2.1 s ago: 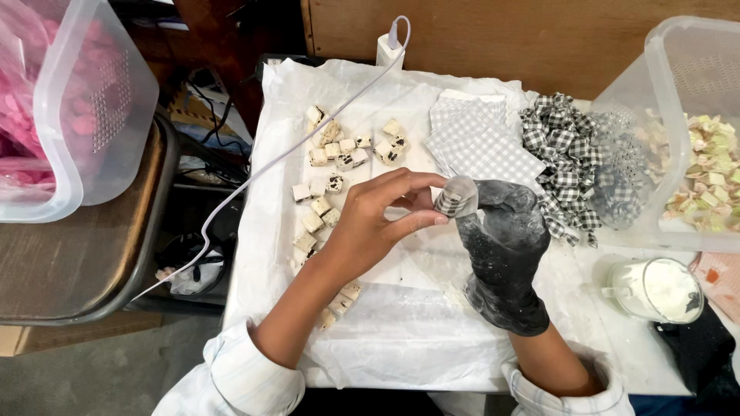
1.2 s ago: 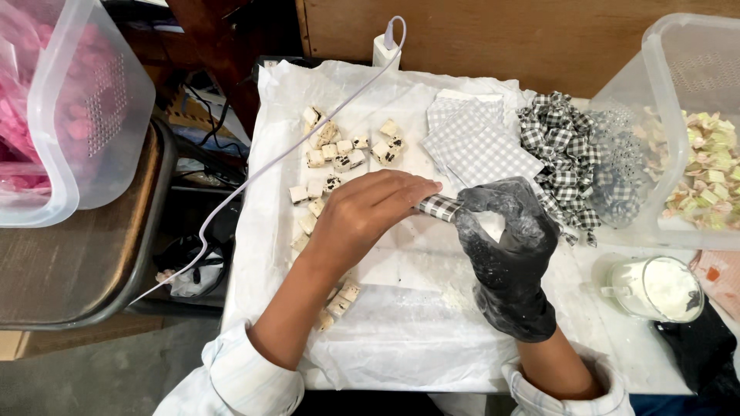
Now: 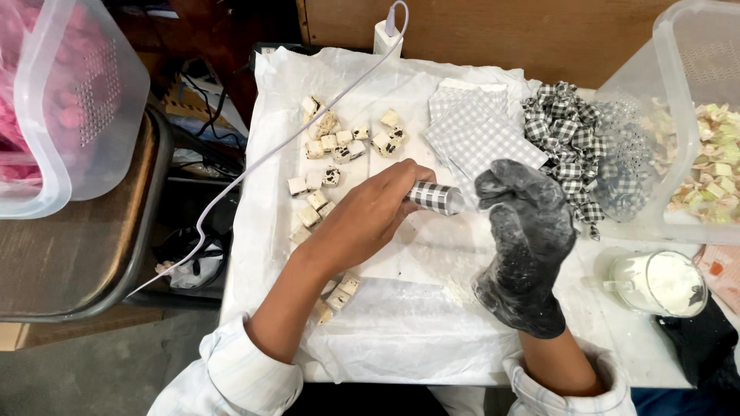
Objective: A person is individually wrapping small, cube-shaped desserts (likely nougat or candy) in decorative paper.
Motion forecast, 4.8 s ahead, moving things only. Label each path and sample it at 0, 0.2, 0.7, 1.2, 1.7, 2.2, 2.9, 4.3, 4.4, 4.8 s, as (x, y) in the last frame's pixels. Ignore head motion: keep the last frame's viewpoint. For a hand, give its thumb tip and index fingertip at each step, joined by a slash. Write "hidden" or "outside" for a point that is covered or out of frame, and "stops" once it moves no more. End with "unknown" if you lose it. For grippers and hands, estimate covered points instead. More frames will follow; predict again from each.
candy in black-and-white checkered wrapper: (432, 196) (438, 198) (418, 180) (430, 199) (430, 196) (421, 191) (422, 178) (431, 196) stops
left hand: (426, 206)/(428, 187) (426, 206)/(431, 185) (412, 191)/(412, 173) (428, 213)/(423, 189) (429, 208)/(431, 184) (425, 206)/(429, 177) (416, 192)/(418, 162) (435, 217)/(442, 188) stops
right hand: (432, 209)/(459, 184) (422, 213)/(456, 181) (472, 184)/(488, 160) (452, 202)/(461, 170) (428, 211)/(444, 181) (451, 191)/(471, 171) (459, 186)/(459, 179) (468, 207)/(483, 191) (467, 208)/(484, 193) (489, 197)/(479, 184)

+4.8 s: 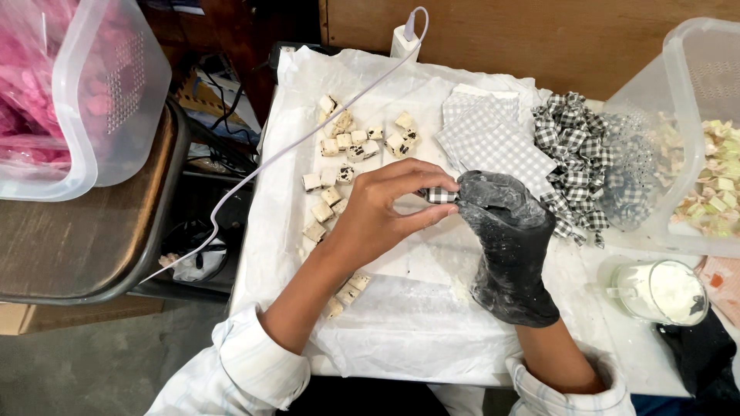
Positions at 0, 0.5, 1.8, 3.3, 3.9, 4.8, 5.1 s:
left hand: (456, 211)/(460, 186) (456, 213)/(463, 195) (449, 198)/(448, 175) (453, 203)/(447, 166) (455, 212)/(466, 190) (453, 209)/(456, 188) (453, 211)/(460, 196)
right hand: (499, 200)/(490, 187) (462, 206)/(470, 188) (459, 215)/(483, 189) (463, 215)/(516, 187) (461, 211)/(468, 186) (465, 214)/(503, 191) (462, 218)/(492, 189)

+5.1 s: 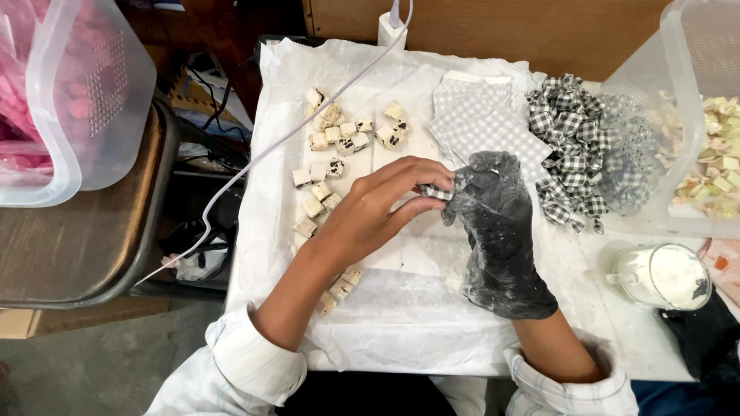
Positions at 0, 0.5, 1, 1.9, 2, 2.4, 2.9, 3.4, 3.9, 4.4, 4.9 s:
candy in black-and-white checkered wrapper: (438, 192) (432, 183) (440, 178) (444, 203) (451, 192) (436, 167) (434, 181) (428, 185) (413, 207) hidden hidden
left hand: (443, 202)/(450, 186) (441, 197)/(438, 156) (440, 189)/(440, 160) (433, 217)/(457, 203) (446, 210)/(455, 159) (431, 183)/(434, 158) (444, 194)/(445, 165) (439, 195)/(432, 184) (415, 180)/(403, 228) (385, 146)/(397, 175) (378, 141)/(394, 168)
right hand: (460, 208)/(490, 178) (453, 196)/(488, 157) (451, 202)/(502, 172) (466, 206)/(470, 166) (469, 204)/(471, 165) (426, 210)/(474, 159) (454, 187)/(487, 171) (444, 195)/(472, 168) (430, 213)/(426, 201) (538, 145)/(558, 121) (463, 178)/(485, 126)

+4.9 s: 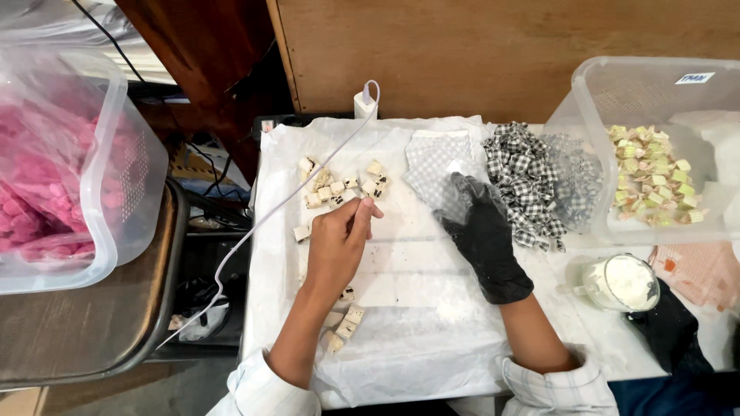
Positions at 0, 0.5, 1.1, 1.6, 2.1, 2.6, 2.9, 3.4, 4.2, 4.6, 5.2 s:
checkered wrapping paper sheet: (445, 179) (444, 175) (441, 175) (442, 169) (407, 173) (370, 182) (384, 184) (388, 194) (396, 193) (391, 193) (383, 200)
left hand: (364, 201)/(380, 220) (357, 200)/(373, 218) (364, 206)/(380, 223) (377, 208)/(389, 223) (386, 211)/(390, 204) (388, 216)/(370, 201) (390, 220)/(377, 200) (387, 224)/(376, 201) (382, 223)/(375, 200) (379, 218)/(373, 198) (375, 212)/(367, 201)
right hand: (440, 218)/(452, 172) (446, 204)/(455, 191) (445, 203)/(453, 194) (434, 202)/(442, 191) (414, 177)/(420, 173) (394, 199)/(402, 182) (393, 201)/(406, 183) (386, 206)/(401, 184) (415, 211)/(420, 203) (410, 212)/(415, 198) (388, 213)/(403, 190)

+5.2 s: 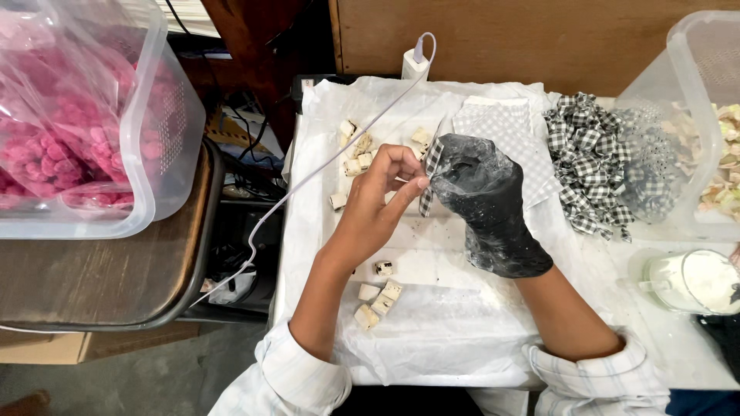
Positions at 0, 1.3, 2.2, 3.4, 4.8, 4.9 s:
checkered wrapping paper sheet: (431, 169) (444, 150) (341, 115) (338, 122) (374, 129) (388, 138)
checkered wrapping paper sheet: hidden hidden (519, 145) (500, 146) stops
left hand: (424, 179)/(416, 167) (399, 175)/(396, 147) (326, 135)/(324, 157) (324, 140)/(326, 162) (361, 147)/(358, 152) (376, 155)/(365, 150)
right hand: (429, 187)/(448, 162) (460, 158)/(463, 114) (476, 181)/(473, 161) (369, 237)/(358, 208) (408, 213)/(404, 180) (414, 206)/(413, 169)

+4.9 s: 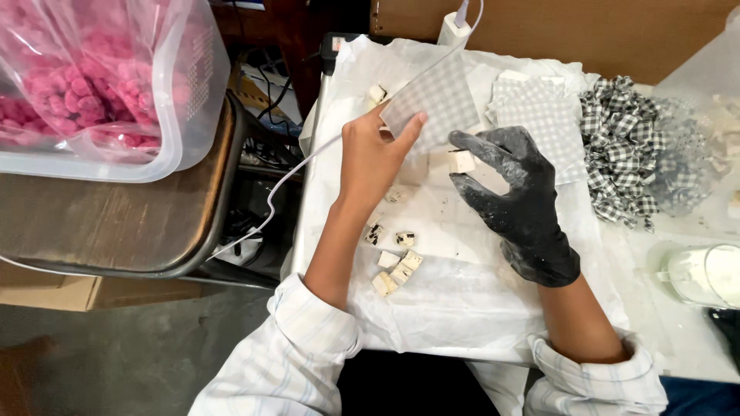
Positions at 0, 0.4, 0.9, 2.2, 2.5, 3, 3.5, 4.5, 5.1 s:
checkered wrapping paper sheet: (434, 102) (427, 103) (428, 103) (469, 129) (461, 140) (467, 147) (466, 143) (468, 153) (464, 156)
cream nougat cube with dark specks: (461, 162) (504, 207) (504, 207) (489, 146) (481, 145) (479, 140) (470, 149) (471, 156) (471, 159)
left hand: (420, 117)/(405, 114) (418, 118)/(404, 124) (420, 114)/(409, 131) (461, 148)/(456, 145) (461, 141)/(466, 139) (444, 134)/(473, 143) (417, 102)/(469, 114) (447, 151)/(457, 128) (443, 151)/(458, 136)
right hand: (452, 175)/(456, 136) (498, 187)/(491, 168) (509, 245)/(502, 228) (470, 159)/(499, 136) (469, 155)/(492, 137) (474, 149)/(493, 129) (462, 158)/(481, 136) (468, 158)/(488, 138) (469, 168)/(496, 131)

